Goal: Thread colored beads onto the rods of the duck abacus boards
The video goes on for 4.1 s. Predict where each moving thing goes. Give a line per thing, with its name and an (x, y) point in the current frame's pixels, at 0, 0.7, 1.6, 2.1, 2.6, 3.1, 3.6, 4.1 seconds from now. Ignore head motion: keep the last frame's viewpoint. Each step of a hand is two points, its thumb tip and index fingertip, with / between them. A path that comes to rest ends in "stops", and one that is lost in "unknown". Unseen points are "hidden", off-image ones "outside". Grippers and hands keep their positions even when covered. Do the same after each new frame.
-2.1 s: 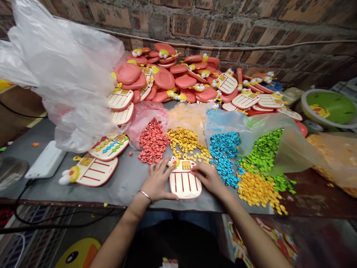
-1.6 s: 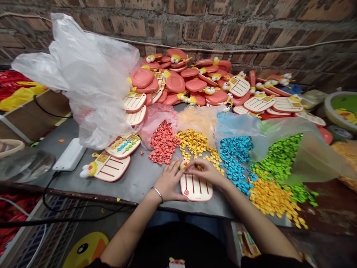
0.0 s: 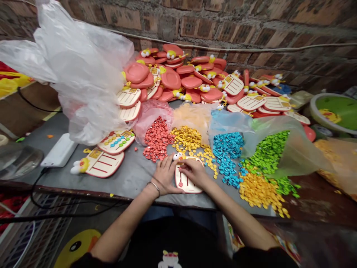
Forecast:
right hand: (181, 169)/(178, 163) (162, 148)/(160, 148) (199, 160)/(197, 161) (199, 161)/(197, 164) (181, 171)/(178, 177) (165, 147)/(162, 146) (196, 151)/(193, 151) (199, 166)/(197, 168)

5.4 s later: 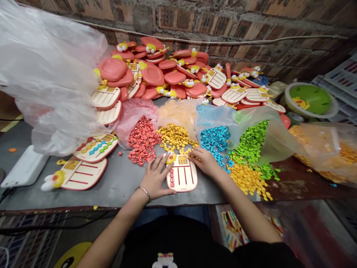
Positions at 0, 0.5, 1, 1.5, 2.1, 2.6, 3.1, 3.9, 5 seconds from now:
yellow bead: hidden hidden (178, 175) (180, 180) (180, 184) stops
left hand: (176, 192)/(174, 163) (175, 192)/(173, 164) (175, 191)/(173, 163) (175, 190)/(182, 175) (176, 191)/(176, 166) (176, 191)/(176, 166) (177, 191)/(175, 164) (175, 191)/(176, 166) (176, 192)/(176, 168)
right hand: (189, 156)/(188, 158) (183, 167)/(180, 162) (184, 151)/(181, 151) (187, 150)/(184, 150) (184, 151)/(182, 151) (188, 155)/(186, 155) (190, 165)/(187, 167) (176, 148)/(176, 148) (191, 161)/(188, 163)

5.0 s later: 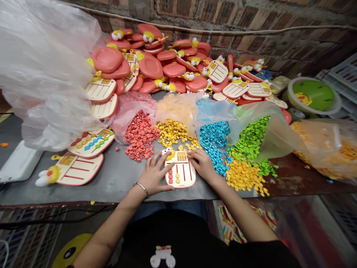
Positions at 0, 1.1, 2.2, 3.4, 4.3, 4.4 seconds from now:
right hand: (189, 157)/(187, 160) (180, 150)/(178, 150) (178, 165)/(174, 152) (189, 157)/(186, 159) (195, 157)/(192, 155) (194, 156)/(191, 156)

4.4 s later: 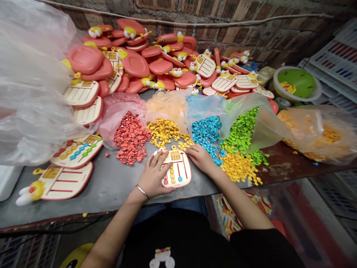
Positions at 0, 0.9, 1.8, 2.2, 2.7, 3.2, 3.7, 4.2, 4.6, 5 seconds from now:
right hand: (188, 154)/(184, 155) (181, 160)/(179, 162) (190, 153)/(187, 153) (184, 156)/(183, 159) (183, 157)/(180, 157) (185, 163)/(181, 164) (181, 165)/(177, 166) (183, 174)/(182, 176) (198, 145)/(195, 145) (181, 153)/(180, 157)

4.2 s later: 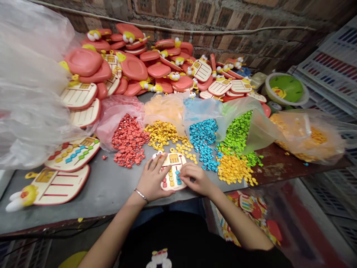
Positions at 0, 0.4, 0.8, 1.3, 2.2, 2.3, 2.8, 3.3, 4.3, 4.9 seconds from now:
green bead: hidden hidden hidden hidden (213, 143) (193, 151) (182, 155) (179, 154) hidden (183, 177)
right hand: (182, 175)/(180, 177) (195, 147)/(193, 147) (179, 155)/(178, 158) (174, 166)/(172, 165) (215, 145)/(210, 141) (197, 152)/(191, 148) (183, 154)/(179, 151) (181, 155)/(179, 154) (184, 153)/(182, 151) (180, 156)/(176, 154)

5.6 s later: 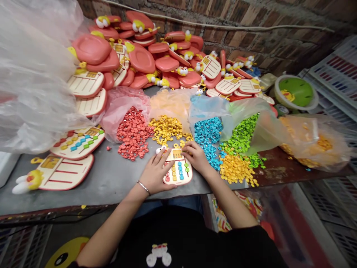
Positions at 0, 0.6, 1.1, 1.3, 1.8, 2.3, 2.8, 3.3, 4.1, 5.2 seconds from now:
right hand: (183, 151)/(181, 152) (226, 147)/(224, 146) (211, 147)/(208, 147) (186, 151)/(182, 152) (204, 149)/(201, 150) (215, 144)/(212, 144) (199, 151)/(197, 152) (196, 153)/(194, 154) (197, 152)/(194, 154) (184, 152)/(183, 150)

